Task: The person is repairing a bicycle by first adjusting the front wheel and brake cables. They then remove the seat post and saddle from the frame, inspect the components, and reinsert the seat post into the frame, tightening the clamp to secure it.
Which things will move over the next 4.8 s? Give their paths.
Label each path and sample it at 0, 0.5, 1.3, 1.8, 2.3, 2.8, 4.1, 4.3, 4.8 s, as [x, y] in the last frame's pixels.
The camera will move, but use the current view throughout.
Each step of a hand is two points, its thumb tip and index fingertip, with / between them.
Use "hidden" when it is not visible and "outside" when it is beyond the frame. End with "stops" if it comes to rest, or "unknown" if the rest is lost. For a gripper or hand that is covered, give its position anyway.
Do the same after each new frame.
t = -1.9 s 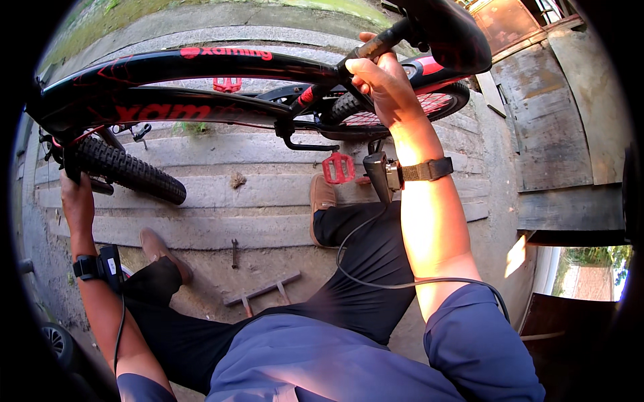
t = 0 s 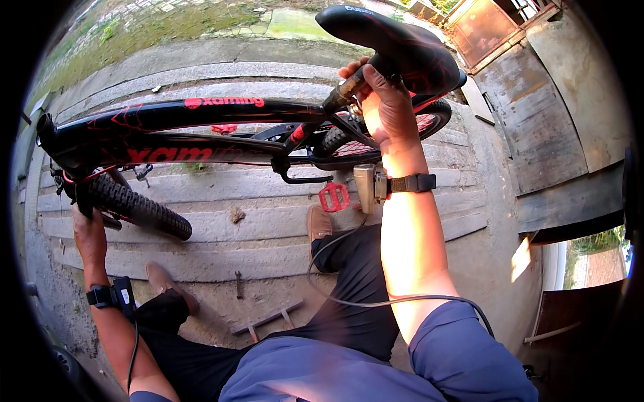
black and red saddle with seat post: [402, 48] [401, 47] [406, 43] [411, 43] [414, 42] [415, 40] [412, 36] stops
right hand: [368, 67]/[363, 60] [387, 63]/[371, 53] [397, 61]/[376, 51] [391, 51]/[381, 44] [391, 45]/[386, 43] [404, 50]/[387, 39] [378, 78]/[352, 80] [378, 79]/[354, 79] [371, 56]/[371, 52]

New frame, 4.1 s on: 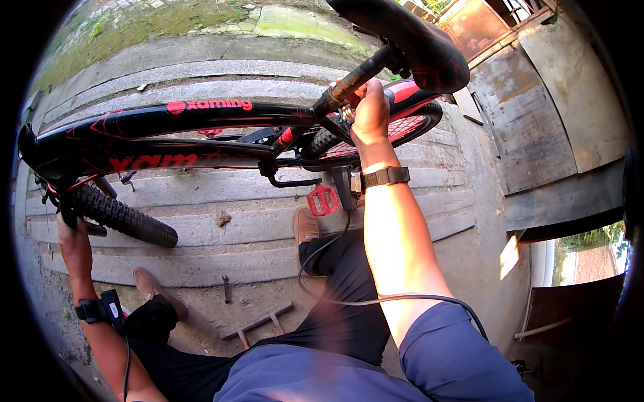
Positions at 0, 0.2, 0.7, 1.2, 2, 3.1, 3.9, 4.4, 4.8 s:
black and red saddle with seat post: [415, 42] [415, 42] [408, 38] [406, 47] [409, 48] [481, 68] [440, 53] [433, 50] [451, 52]
left hand: [75, 215]/[70, 209] [75, 215]/[71, 209] [76, 215]/[72, 208] [77, 217]/[72, 209] [76, 214]/[71, 210] [403, 72]/outside [355, 49]/[359, 4] [343, 37]/[368, 0] [364, 53]/[366, 11]
right hand: [368, 79]/[341, 81] [368, 80]/[343, 80] [363, 58]/[364, 53] [364, 39]/[370, 64] [353, 46]/[356, 57] [298, 86]/[305, 85] [294, 85]/[300, 82] [290, 91]/[301, 84] [291, 93]/[304, 86]

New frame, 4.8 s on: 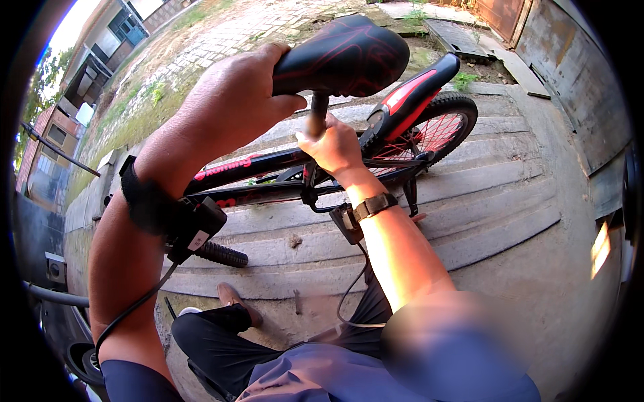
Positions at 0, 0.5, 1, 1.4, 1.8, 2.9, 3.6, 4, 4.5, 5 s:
black and red saddle with seat post: [340, 60] [338, 60] [333, 63] [334, 60] [332, 62] [331, 65] stops
left hand: [295, 100]/[284, 62] [287, 98]/[286, 56] [282, 93]/[286, 51] [293, 104]/[280, 59] [280, 101]/[282, 52] [284, 97]/[281, 51] stops
right hand: [298, 135]/[310, 125] [308, 151]/[312, 118] [302, 142]/[315, 116] [300, 143]/[316, 119] [299, 144]/[311, 119] [325, 146]/[330, 160] [331, 152]/[334, 149] [339, 147]/[340, 151] [345, 137]/[344, 141] [357, 114]/[331, 119]

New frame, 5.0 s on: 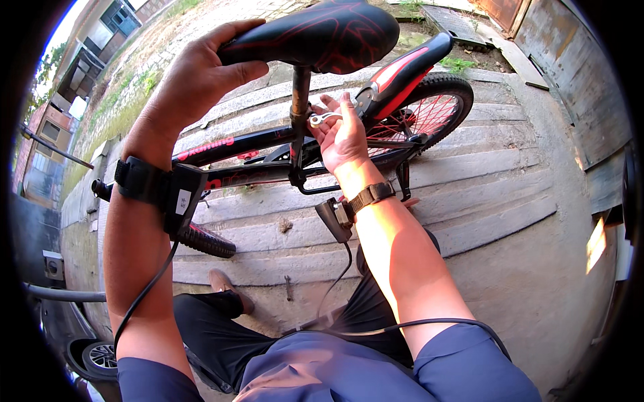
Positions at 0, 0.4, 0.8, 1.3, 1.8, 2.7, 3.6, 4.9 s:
silver quick-release clamp lever: [322, 119] [321, 119] [330, 111] [316, 121] [321, 122] [315, 120] [313, 123] [308, 126]
left hand: [269, 70]/[266, 29] [268, 70]/[265, 29] [269, 70]/[266, 29] [269, 70]/[268, 27] [271, 68]/[267, 28] [267, 70]/[265, 29] [267, 68]/[266, 27] [304, 97]/[312, 101]
right hand: [348, 93]/[321, 98] [339, 94]/[322, 96] [307, 109]/[315, 97] [301, 118]/[313, 96] [338, 114]/[327, 117] [310, 117]/[322, 140] [304, 125]/[316, 123] [316, 115]/[305, 131]

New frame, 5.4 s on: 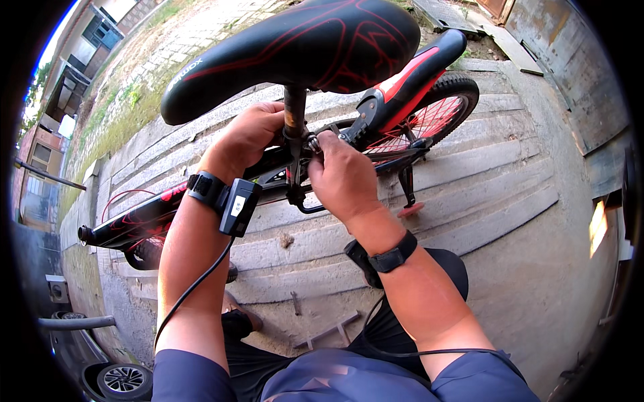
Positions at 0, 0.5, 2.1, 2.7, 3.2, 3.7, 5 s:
black and red saddle with seat post: [297, 52] [297, 52] [297, 52] [297, 52] [297, 52] [297, 52] [297, 31]
left hand: [299, 111]/[305, 119] [301, 105]/[307, 113] [297, 106]/[303, 104] [299, 102]/[304, 101] [298, 104]/[303, 104] [297, 106]/[301, 105] [238, 63]/[216, 48]
right hand: [311, 157]/[319, 149] [307, 147]/[307, 163] [304, 155]/[306, 164] [305, 155]/[307, 165] [304, 155]/[307, 165] [303, 156]/[306, 164] [295, 144]/[316, 110]

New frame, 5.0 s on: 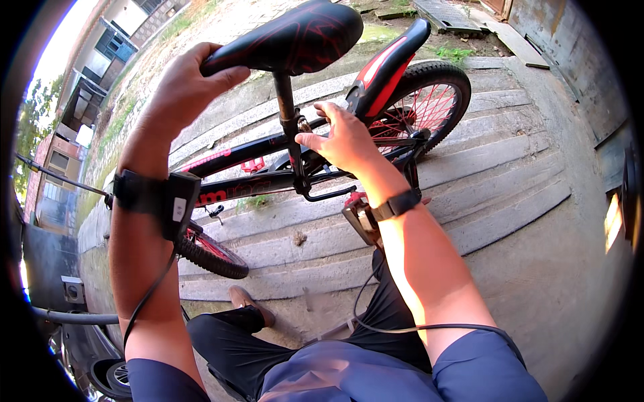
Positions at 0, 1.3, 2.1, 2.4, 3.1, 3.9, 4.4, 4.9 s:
black and red saddle with seat post: [289, 42] [303, 45] [299, 56] [301, 51] [305, 50] [294, 56] [298, 57] [293, 51]
black and red bicycle: [277, 163] [283, 171] [277, 171] [277, 170] [278, 169] [255, 173] [281, 163] [285, 168]
left hand: [243, 71]/[226, 60] [272, 101]/[245, 54] [228, 103]/[238, 55] [253, 97]/[249, 64] [259, 96]/[251, 64] [328, 80]/[320, 78] [317, 92]/[314, 100] [315, 84]/[313, 91]
right hand: [298, 140]/[318, 110] [286, 142]/[306, 129] [284, 146]/[300, 131] [284, 145]/[302, 130] [286, 145]/[305, 127] [290, 148]/[304, 126] [288, 148]/[300, 134] [291, 148]/[303, 128]

